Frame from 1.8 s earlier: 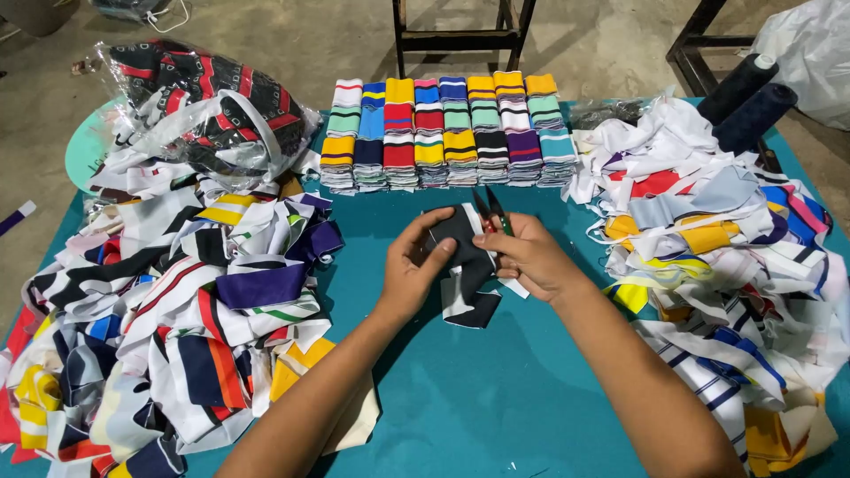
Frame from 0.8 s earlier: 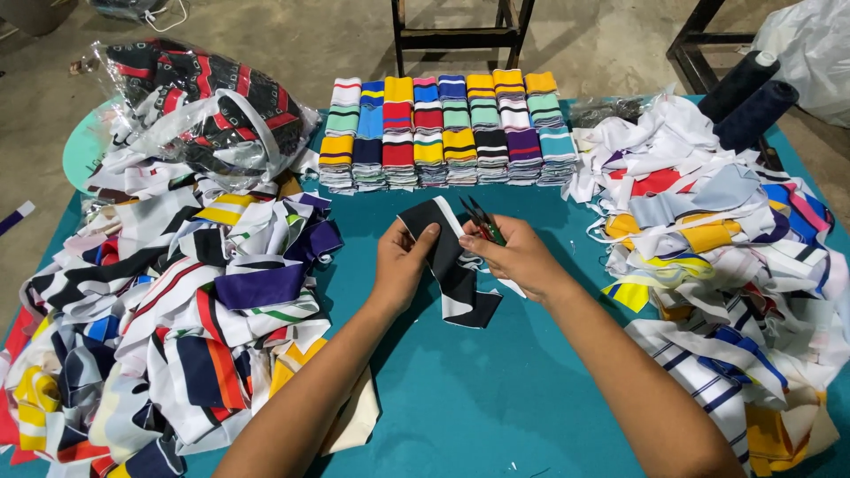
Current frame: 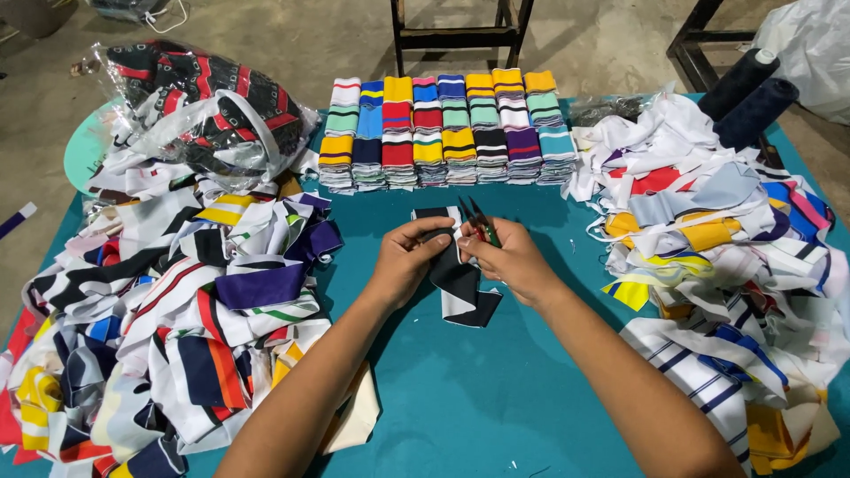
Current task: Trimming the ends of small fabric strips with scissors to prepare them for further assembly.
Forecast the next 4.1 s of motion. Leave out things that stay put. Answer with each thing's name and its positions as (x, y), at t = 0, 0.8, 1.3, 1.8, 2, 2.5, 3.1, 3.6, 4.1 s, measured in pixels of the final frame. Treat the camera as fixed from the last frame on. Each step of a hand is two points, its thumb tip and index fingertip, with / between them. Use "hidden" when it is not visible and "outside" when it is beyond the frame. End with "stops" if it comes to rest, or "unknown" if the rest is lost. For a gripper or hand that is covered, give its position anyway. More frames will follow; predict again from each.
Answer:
thread snips with red and green handles: (479, 224) (454, 238) (457, 237) (458, 237) (461, 236) (463, 237) stops
left hand: (448, 238)/(449, 219) (449, 238)/(431, 201) (456, 244)/(438, 206) (458, 245)/(438, 205) (463, 249)/(443, 207) (466, 252)/(445, 206) (469, 256)/(443, 201) (456, 248)/(445, 206) (462, 258)/(448, 205)
right hand: (460, 241)/(457, 239) (463, 232)/(456, 272) (466, 235)/(456, 264) (468, 234)/(459, 265) (470, 230)/(465, 266) (470, 231)/(464, 262) (472, 230)/(464, 262) (473, 231)/(469, 264) (473, 227)/(474, 263)

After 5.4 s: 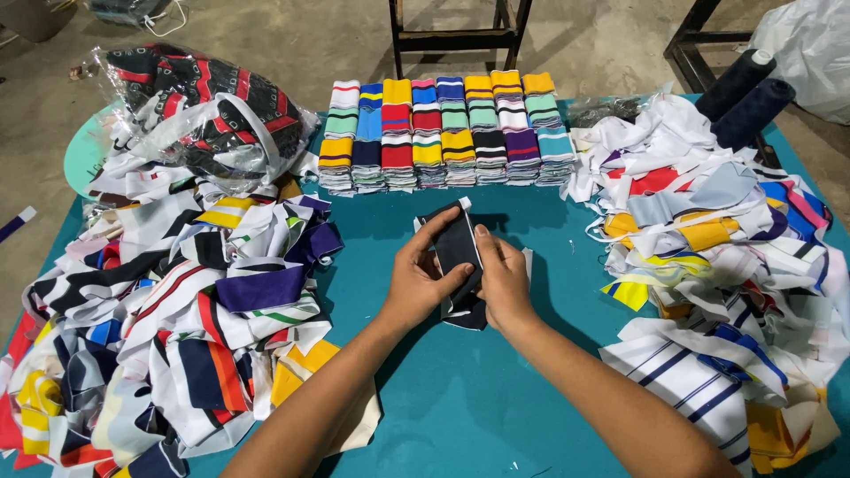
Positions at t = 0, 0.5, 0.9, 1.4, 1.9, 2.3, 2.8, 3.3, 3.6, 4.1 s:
thread snips with red and green handles: (474, 235) (476, 233) (479, 235) (497, 218) (515, 215) (502, 220) (493, 232) (480, 257) (512, 223) (486, 225)
black fabric strip with white edges: (456, 248) (459, 248) (449, 243) (464, 252) (476, 249) (467, 249) (455, 251) (427, 263) (466, 262) (456, 265)
left hand: (467, 267)/(452, 206) (472, 271)/(458, 210) (462, 260)/(443, 200) (476, 271)/(462, 211) (430, 240)/(425, 208) (442, 256)/(448, 235) (438, 238)/(452, 250) (404, 218)/(399, 203) (403, 214)/(398, 198) (447, 236)/(435, 269)
right hand: (471, 224)/(467, 256) (476, 217)/(476, 255) (485, 226)/(481, 259) (471, 219)/(480, 239) (492, 214)/(500, 234) (477, 224)/(491, 238) (471, 243)/(473, 241) (459, 283)/(453, 272) (490, 250)/(462, 217) (459, 245)/(449, 219)

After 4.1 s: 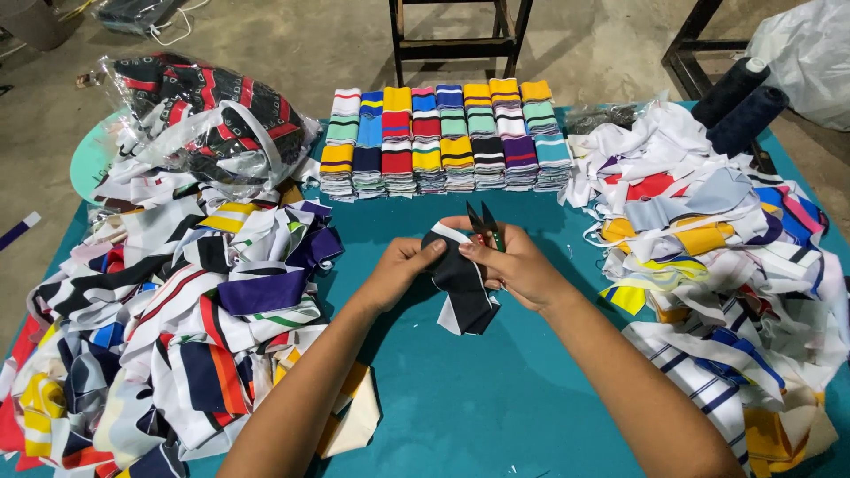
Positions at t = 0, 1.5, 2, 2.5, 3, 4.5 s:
thread snips with red and green handles: (485, 228) (482, 230) (478, 232) (480, 233) (459, 239) (452, 240)
black fabric strip with white edges: (456, 268) (448, 262) (443, 262) stops
left hand: (447, 240)/(434, 273) (436, 232)/(442, 214) (446, 245)/(449, 219) (450, 249)/(453, 228) (426, 232)/(416, 201) (447, 250)/(443, 214)
right hand: (458, 248)/(448, 223) (463, 242)/(461, 245) (459, 244)/(457, 248) (461, 246)/(458, 246) (463, 221)/(455, 265) (461, 238)/(457, 269)

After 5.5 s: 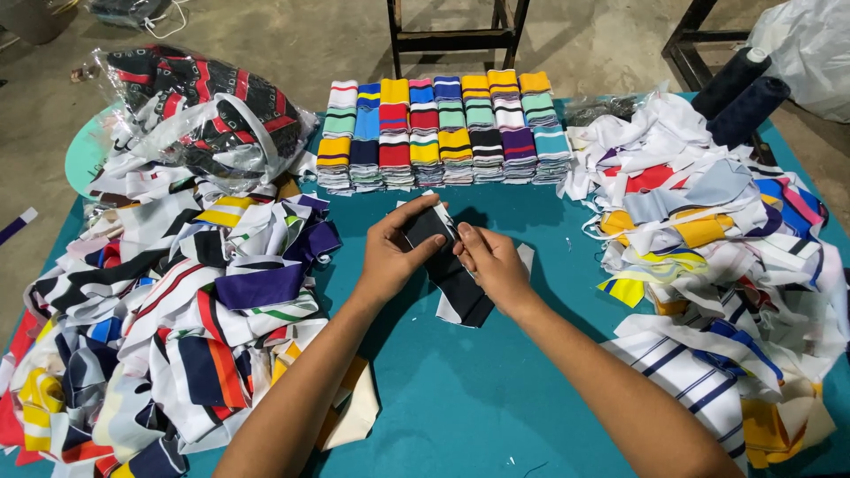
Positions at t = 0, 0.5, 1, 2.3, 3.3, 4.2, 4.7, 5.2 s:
left hand: (445, 240)/(436, 196) (447, 243)/(438, 197) (449, 241)/(439, 194) (453, 248)/(437, 189) (462, 259)/(444, 190) (468, 265)/(452, 195) (467, 269)/(454, 196) (465, 259)/(449, 195)

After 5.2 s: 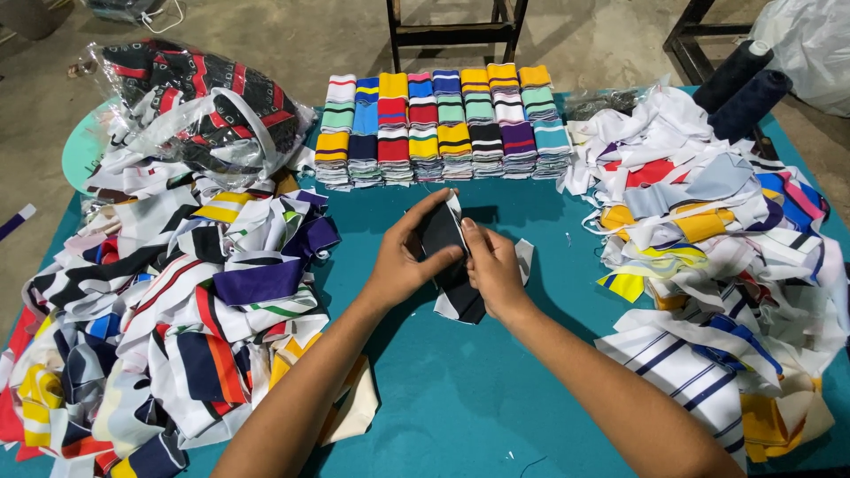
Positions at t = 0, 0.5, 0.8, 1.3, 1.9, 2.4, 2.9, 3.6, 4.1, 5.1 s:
thread snips with red and green handles: (462, 230) (454, 235) (453, 233) (457, 230) (460, 229) (462, 227) (463, 227) (464, 228) (467, 226) (498, 209)
left hand: (463, 255)/(447, 190) (445, 233)/(434, 186) (441, 234)/(433, 187) (457, 248)/(442, 188) (461, 249)/(441, 188) (466, 257)/(446, 190) (465, 259)/(442, 187) (465, 262)/(442, 188) (470, 267)/(453, 192) (449, 241)/(426, 179)
right hand: (464, 220)/(465, 253) (461, 220)/(460, 260) (459, 220)/(461, 261) (462, 223)/(462, 254) (464, 220)/(466, 256) (464, 219)/(469, 256) (468, 219)/(471, 257) (468, 220)/(473, 263) (468, 214)/(474, 254) (484, 204)/(480, 220)

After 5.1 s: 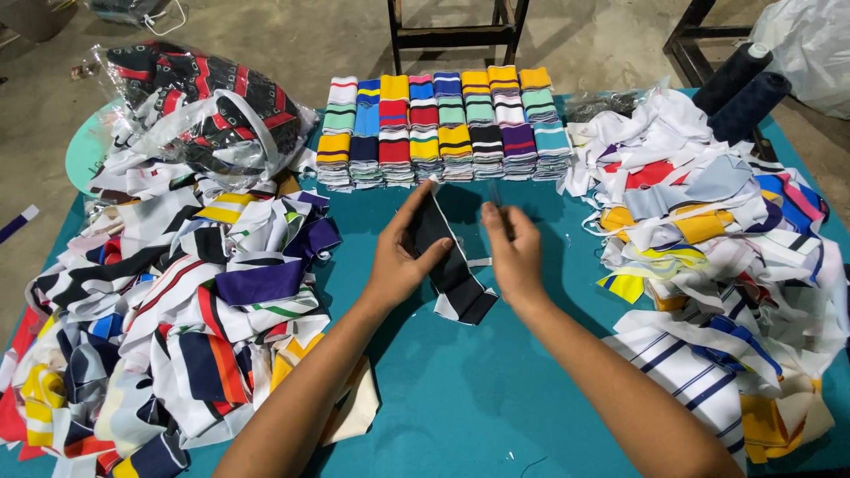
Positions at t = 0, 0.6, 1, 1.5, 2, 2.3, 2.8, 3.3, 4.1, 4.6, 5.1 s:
thread snips with red and green handles: (499, 210) (493, 211) (481, 218) (467, 229) (468, 234) (471, 229) (469, 228) (459, 220) (452, 234) stops
black fabric strip with white edges: (437, 243) (463, 247) (456, 257) (438, 252) (436, 252) (439, 248) (442, 261) (435, 257) (433, 248) stops
left hand: (451, 242)/(428, 180) (472, 256)/(463, 203) (398, 198)/(428, 233) (429, 236)/(430, 232) (429, 226)/(419, 253) (439, 245)/(424, 210) (435, 238)/(446, 221) (418, 226)/(412, 195) (442, 245)/(427, 196) stops
right hand: (485, 205)/(481, 221) (463, 225)/(473, 226) (457, 239)/(470, 244) (442, 249)/(448, 246) (446, 250)/(448, 251) (450, 242)/(451, 246) (452, 245)/(454, 250) (468, 215)/(450, 239) (458, 224)/(459, 267) stops

